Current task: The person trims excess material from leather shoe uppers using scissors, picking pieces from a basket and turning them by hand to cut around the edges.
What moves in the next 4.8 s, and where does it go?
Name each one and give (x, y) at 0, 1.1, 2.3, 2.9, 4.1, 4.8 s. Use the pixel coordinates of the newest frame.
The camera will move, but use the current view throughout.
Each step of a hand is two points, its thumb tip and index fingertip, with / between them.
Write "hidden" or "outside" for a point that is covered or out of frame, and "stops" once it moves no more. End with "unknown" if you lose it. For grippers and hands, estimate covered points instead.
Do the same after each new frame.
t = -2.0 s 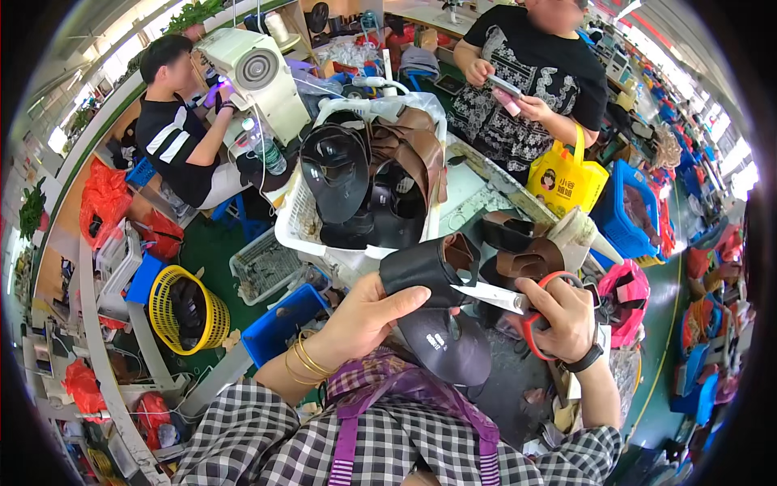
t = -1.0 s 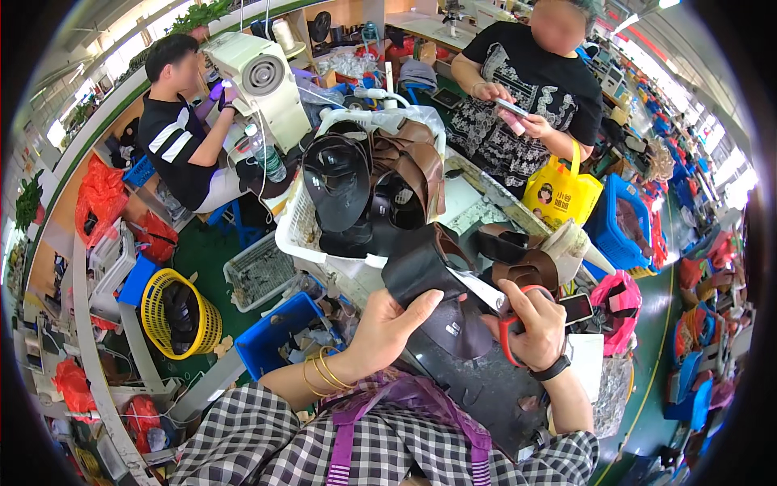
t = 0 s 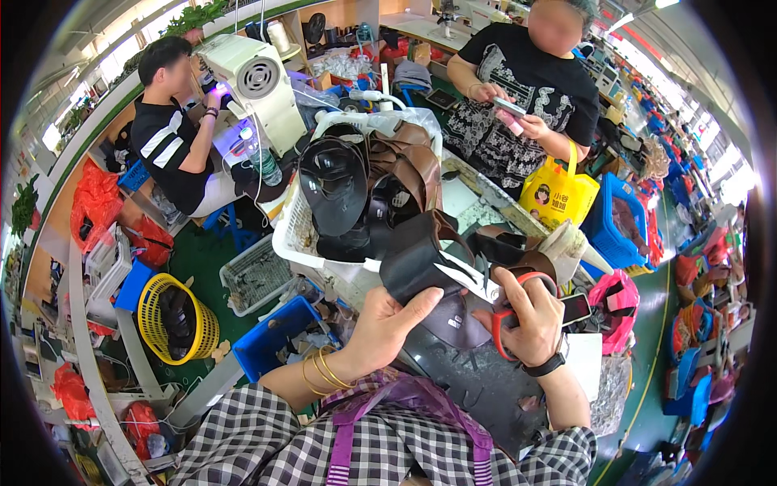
red-handled scissors: (493, 294) (531, 310) (518, 310) (501, 307) (486, 292) (509, 314)
black leather shoe upper: hidden (426, 323) (455, 306) (387, 246) (378, 248) (402, 252)
right hand: (484, 315)/(499, 270) (541, 310)/(531, 282) (500, 341)/(499, 302) (496, 323)/(505, 302) (474, 304)/(489, 270) (495, 330)/(508, 293)

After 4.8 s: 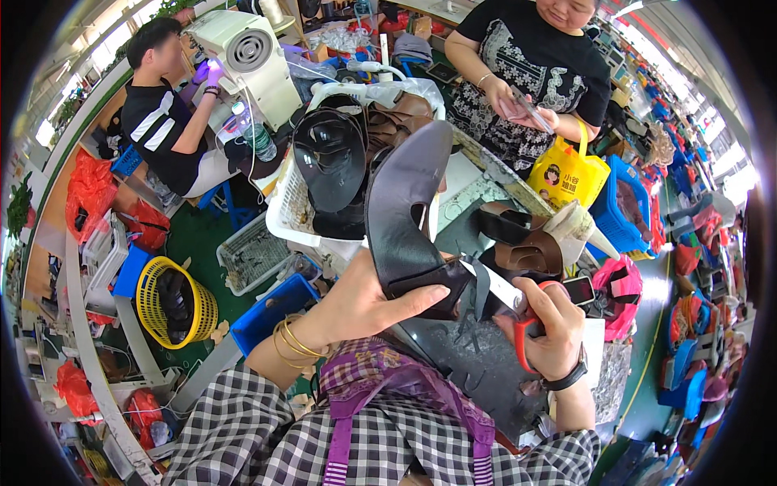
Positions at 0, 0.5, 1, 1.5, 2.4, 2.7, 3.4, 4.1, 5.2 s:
red-handled scissors: (518, 303) (525, 323) (526, 324) (524, 314) (550, 293) (560, 306) (518, 269) (510, 200) (508, 290)
black leather shoe upper: (407, 237) (424, 266) (445, 277) (444, 278) (523, 254) (512, 186) (506, 216) stops
black leather shoe upper: hidden hidden hidden hidden hidden hidden (396, 198) (440, 234) (439, 322)
left hand: (442, 294)/(445, 263) (435, 324)/(413, 301) (431, 320)/(433, 296) (449, 311)/(447, 290) (511, 266)/(511, 251) (519, 211)/(512, 205) (383, 167)/(376, 153) (408, 193)/(414, 164) (408, 333)/(421, 323)
right hand: (503, 319)/(519, 281) (515, 335)/(521, 300) (517, 339)/(525, 303) (522, 330)/(528, 294) (545, 314)/(560, 289) (548, 317)/(564, 300) (509, 289)/(519, 266) (473, 217)/(514, 181) (482, 336)/(487, 296)

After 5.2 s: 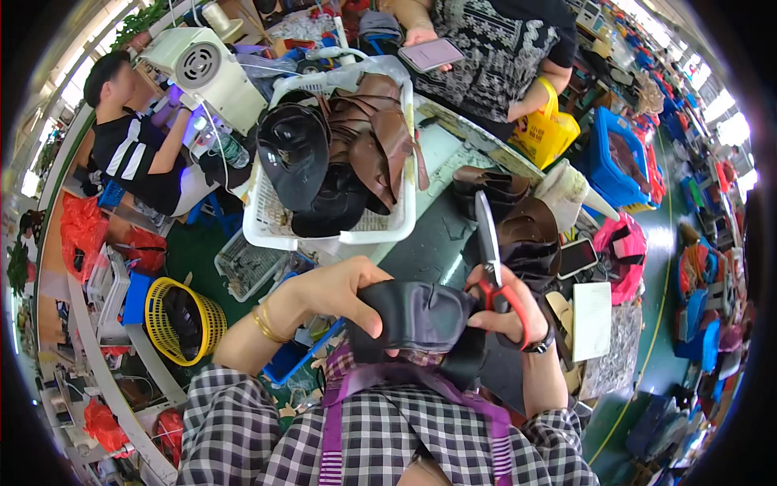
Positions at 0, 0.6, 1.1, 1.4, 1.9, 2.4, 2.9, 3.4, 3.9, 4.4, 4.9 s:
red-handled scissors: (493, 273) (519, 233) (519, 238) (493, 242) (482, 255) (504, 263) (508, 306) (506, 299) (509, 292) (516, 295) (527, 305)
black leather shoe upper: (419, 318) (441, 313) (412, 248) (409, 239) (425, 267) (440, 295) (431, 249) (431, 246) (440, 240) (456, 243) (459, 279)
left hand: (381, 339)/(398, 323) (398, 301)/(361, 298) (409, 247)/(423, 254) (385, 254)/(408, 243) (369, 247)/(362, 252) (435, 285)/(433, 293) (424, 285)/(428, 259) (427, 285)/(434, 259) (434, 284)/(445, 267) (438, 285)/(448, 267) (451, 315)/(460, 299)
right hand: (469, 326)/(471, 281) (500, 284)/(493, 233) (489, 243)/(519, 214) (464, 268)/(482, 232) (457, 293)/(472, 235) (483, 293)/(505, 253) (509, 329)/(519, 295) (505, 327)/(509, 280) (502, 322)/(512, 276) (505, 332)/(521, 281) (516, 343)/(529, 287)

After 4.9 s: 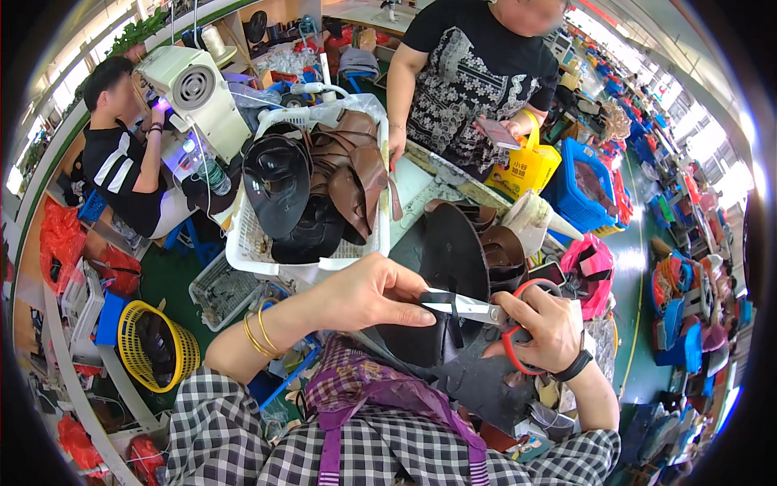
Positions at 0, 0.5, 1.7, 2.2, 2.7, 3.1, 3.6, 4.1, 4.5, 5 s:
red-handled scissors: (498, 315) (491, 300) (486, 306) (471, 296) (463, 265) (454, 292) (472, 297) (467, 291) (462, 287) (451, 289)
black leather shoe upper: (435, 292) (421, 283) (399, 262) (393, 255) (409, 269) (381, 266) (352, 251) (352, 256) (351, 254) (347, 260)
left hand: (429, 322)/(436, 310) (381, 312)/(399, 327) (399, 308)/(420, 297) (414, 308)/(421, 298) (443, 323)/(444, 301) (392, 289)/(400, 251) (393, 288)/(394, 252) (400, 286)/(400, 252) (409, 282)/(406, 249) (413, 295)/(415, 264)
right hand: (491, 350)/(499, 298) (478, 335)/(495, 291) (477, 334)/(486, 285) (462, 334)/(475, 282) (444, 305)/(461, 254) (471, 311)/(451, 272) (472, 320)/(483, 281) (463, 314)/(471, 276) (447, 319)/(469, 269) (435, 325)/(461, 271)

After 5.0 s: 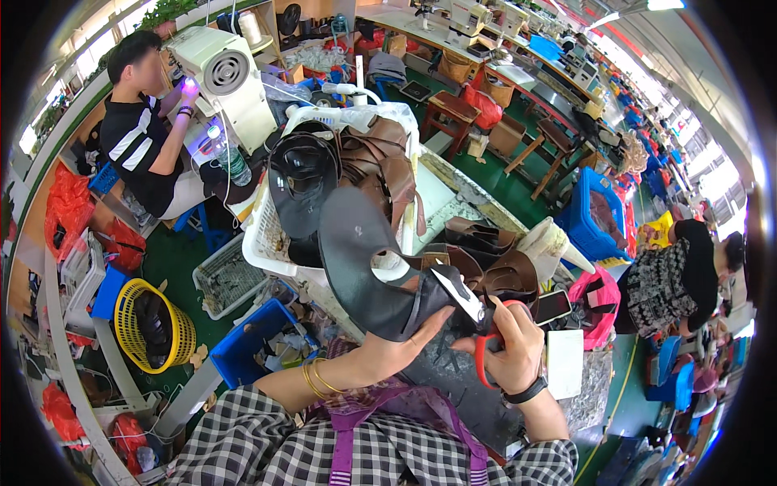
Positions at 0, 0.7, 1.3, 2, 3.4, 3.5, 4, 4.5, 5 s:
red-handled scissors: (476, 312) (494, 336) (501, 354) (503, 355) (493, 322) (525, 316) (537, 335) (488, 307) (478, 243)
black leather shoe upper: (379, 273) (401, 266) (440, 288) (441, 294) (478, 316) (535, 242) (517, 225) (504, 236) (504, 236)
black leather shoe upper: hidden hidden hidden hidden hidden hidden hidden (355, 210) (422, 289)
left hand: (440, 314)/(446, 285) (430, 333)/(437, 324) (427, 354)/(417, 354) (408, 351)/(411, 342) (468, 324)/(454, 325) (486, 273)/(456, 259) (490, 230)/(492, 221) (340, 181)/(348, 165) (422, 242)/(438, 220)
right hand: (456, 345)/(488, 296) (477, 374)/(503, 319) (493, 385)/(508, 337) (492, 388)/(509, 337) (479, 352)/(501, 310) (503, 342)/(527, 312) (523, 355)/(543, 352) (476, 333)/(493, 316) (462, 266)/(488, 230)

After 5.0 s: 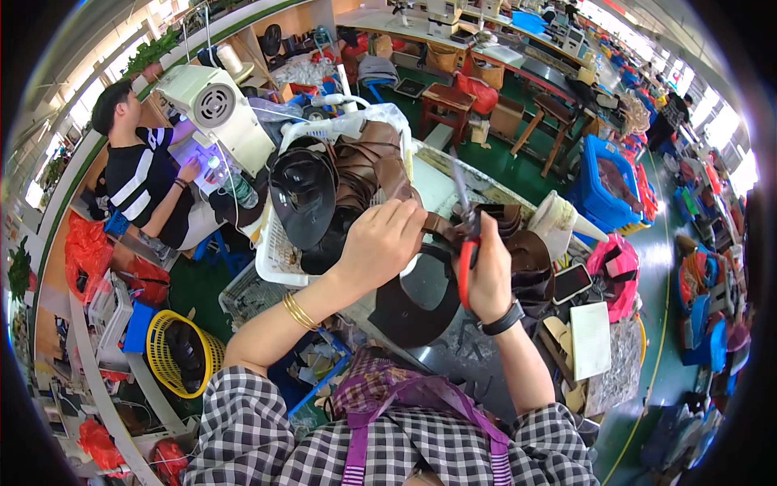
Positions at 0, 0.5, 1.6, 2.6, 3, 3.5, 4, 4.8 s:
red-handled scissors: (469, 228) (458, 264) (496, 280) (528, 276) (493, 259) (486, 279) (520, 275) (503, 311)
black leather shoe upper: (419, 282) (427, 332) (437, 352) (443, 352) (436, 336) (423, 253) (462, 277) (431, 249)
left hand: (413, 236)/(423, 212) (430, 281)/(435, 268) (404, 331)/(409, 334) (379, 295)/(396, 309) (405, 294)/(410, 310) (379, 266)/(395, 258) (398, 296)/(395, 275) (421, 291)/(427, 282)
right hand: (458, 253)/(476, 214) (457, 284)/(461, 255) (470, 327)/(475, 288) (507, 333)/(495, 282) (481, 304)/(467, 257) (461, 302)/(484, 268) (478, 286)/(485, 267) (508, 326)/(511, 295)

